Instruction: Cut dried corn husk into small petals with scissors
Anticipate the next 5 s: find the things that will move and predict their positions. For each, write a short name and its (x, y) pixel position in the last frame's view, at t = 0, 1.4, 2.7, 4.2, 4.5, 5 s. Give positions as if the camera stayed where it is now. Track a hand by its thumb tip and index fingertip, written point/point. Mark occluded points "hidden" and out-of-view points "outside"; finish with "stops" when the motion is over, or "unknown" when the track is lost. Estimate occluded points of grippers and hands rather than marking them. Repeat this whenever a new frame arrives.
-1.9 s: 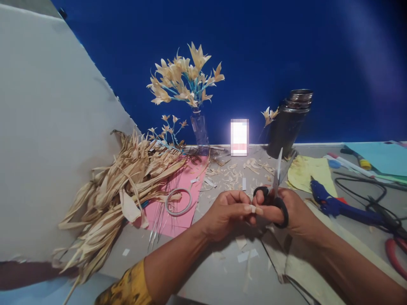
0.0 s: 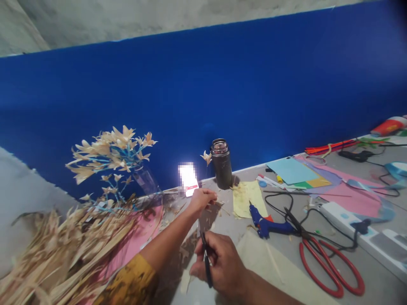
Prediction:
black-handled scissors: (205, 247) (204, 244) (198, 252) (204, 232) stops
right hand: (185, 269)/(198, 259) (186, 262)/(201, 254) (190, 273)/(200, 263) (196, 248)/(202, 244) (197, 251)/(204, 245) (194, 246)/(204, 247)

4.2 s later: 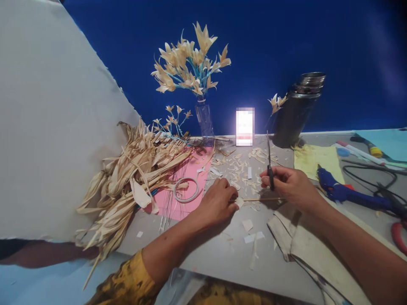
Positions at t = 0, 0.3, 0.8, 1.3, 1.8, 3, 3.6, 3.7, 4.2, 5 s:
black-handled scissors: (270, 168) (275, 167) (273, 166) (267, 175) (268, 175) (270, 179) (276, 170) (279, 168) (271, 172) (262, 183)
pale rectangular corn husk piece: (239, 202) (239, 202) (243, 199) (246, 197) (250, 194) (247, 194) (233, 193) (234, 193) (238, 193) (247, 194)
left hand: (237, 205)/(239, 200) (240, 206)/(244, 204) (240, 197)/(240, 200) (238, 189)/(238, 195) (248, 189)/(247, 194) (243, 185)/(251, 202) (236, 186)/(236, 194) (230, 185)/(233, 189) (236, 195)/(237, 193) (253, 195)/(245, 200)
right hand: (260, 178)/(261, 178) (260, 180)/(265, 179) (260, 175)/(265, 180) (254, 190)/(255, 183) (251, 192)/(255, 187) (251, 195)/(255, 190) (255, 181)/(261, 179) (257, 179)/(263, 177) (253, 187)/(259, 183) (246, 202)/(251, 193)

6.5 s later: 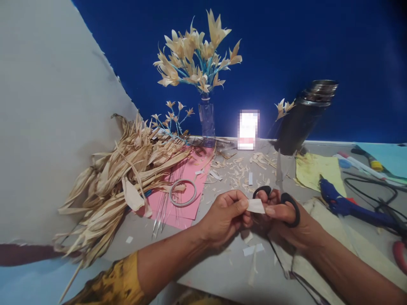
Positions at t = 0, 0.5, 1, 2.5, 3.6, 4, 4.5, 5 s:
black-handled scissors: (279, 191) (282, 188) (279, 190) (262, 192) (252, 213) (273, 190) (277, 190) (273, 195)
pale rectangular corn husk piece: (256, 206) (256, 207) (255, 205) (242, 195) (232, 193) (247, 202) (256, 215) (256, 209)
left hand: (252, 202)/(245, 210) (254, 203)/(246, 209) (252, 201)/(244, 207) (242, 193)/(235, 194) (233, 193)/(227, 195) (247, 201)/(239, 202) (253, 212)/(248, 213) (257, 212)/(248, 214)
right hand: (265, 208)/(259, 201) (271, 203)/(267, 203) (265, 206)/(258, 201) (253, 204)/(252, 206) (248, 228)/(267, 238) (249, 205)/(252, 199) (260, 210)/(260, 208) (251, 215)/(254, 206)

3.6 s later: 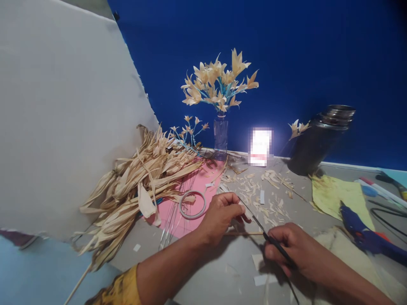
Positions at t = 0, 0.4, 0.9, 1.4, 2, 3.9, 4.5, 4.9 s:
black-handled scissors: (266, 236) (289, 213) (294, 213) (290, 218) (290, 218) hidden (297, 212) (293, 212)
pale rectangular corn husk piece: (245, 210) (261, 222) (271, 237) (271, 231) (271, 240) (275, 210) (271, 220) (266, 214)
left hand: (247, 210)/(240, 212) (262, 221)/(252, 221) (269, 234)/(262, 234) (273, 234)/(263, 235) (277, 241)/(265, 242) (279, 221)/(270, 216) (281, 225)/(266, 222) (272, 212)/(261, 215)
right hand: (262, 252)/(283, 267) (263, 226)/(266, 219) (277, 233)/(276, 230) (266, 236)/(268, 227) (267, 236)/(269, 230) unknown

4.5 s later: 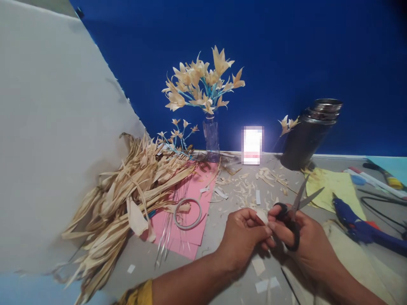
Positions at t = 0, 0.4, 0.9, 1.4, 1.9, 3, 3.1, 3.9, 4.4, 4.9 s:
black-handled scissors: (293, 213) (288, 214) (274, 217) (287, 215) (263, 225) (264, 231) (264, 230) (272, 230) (273, 242) (272, 240)
pale rectangular corn husk piece: (267, 224) (262, 220) (250, 208) (259, 216) (250, 206) (248, 207) (248, 207) (248, 211) stops
left hand: (278, 230)/(263, 226) (268, 218)/(257, 220) (258, 208)/(250, 213) (272, 222)/(259, 223) (256, 211)/(249, 213) (252, 213)/(247, 213) (251, 212)/(246, 213) (248, 214)/(243, 212) (246, 217)/(244, 214) (248, 212)/(243, 211)
right hand: (266, 220)/(269, 216) (264, 225)/(268, 221) (259, 236)/(262, 240) (262, 230)/(268, 224) (260, 238)/(263, 256) (254, 246)/(273, 262) (254, 248)/(273, 264) (279, 247)/(277, 269) (283, 262)/(290, 284) (276, 260)/(291, 282)

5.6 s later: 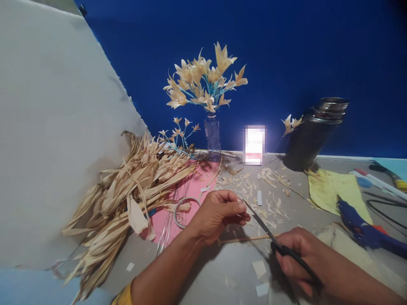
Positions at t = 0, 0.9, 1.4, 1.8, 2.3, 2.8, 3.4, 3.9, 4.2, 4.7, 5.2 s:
black-handled scissors: (274, 240) (299, 212) (296, 213) (265, 230) (266, 233) (266, 233) (267, 230) (294, 216) (298, 217) (297, 212) (303, 214)
pale rectangular corn husk piece: (245, 206) (269, 225) (270, 225) (254, 209) (253, 208) (254, 208) (255, 210) (270, 233) (273, 239) (272, 229) (269, 224)
left hand: (250, 206)/(238, 207) (270, 223)/(262, 225) (277, 232)/(264, 231) (260, 212)/(249, 209) (258, 212)/(249, 212) (259, 212)/(250, 214) (260, 214)/(249, 214) (281, 236)/(268, 235) (289, 251)/(269, 245) (280, 235)/(267, 234) (278, 236)/(266, 225)
right hand: (273, 262)/(295, 282) (270, 223)/(273, 218) (270, 223)/(273, 222) (260, 237)/(266, 266) (254, 244)/(270, 268) (253, 246)/(270, 269) (255, 244)/(273, 266) (268, 230)/(272, 223) (272, 235)/(276, 230) (272, 225)/(276, 222) (272, 224)/(276, 221)

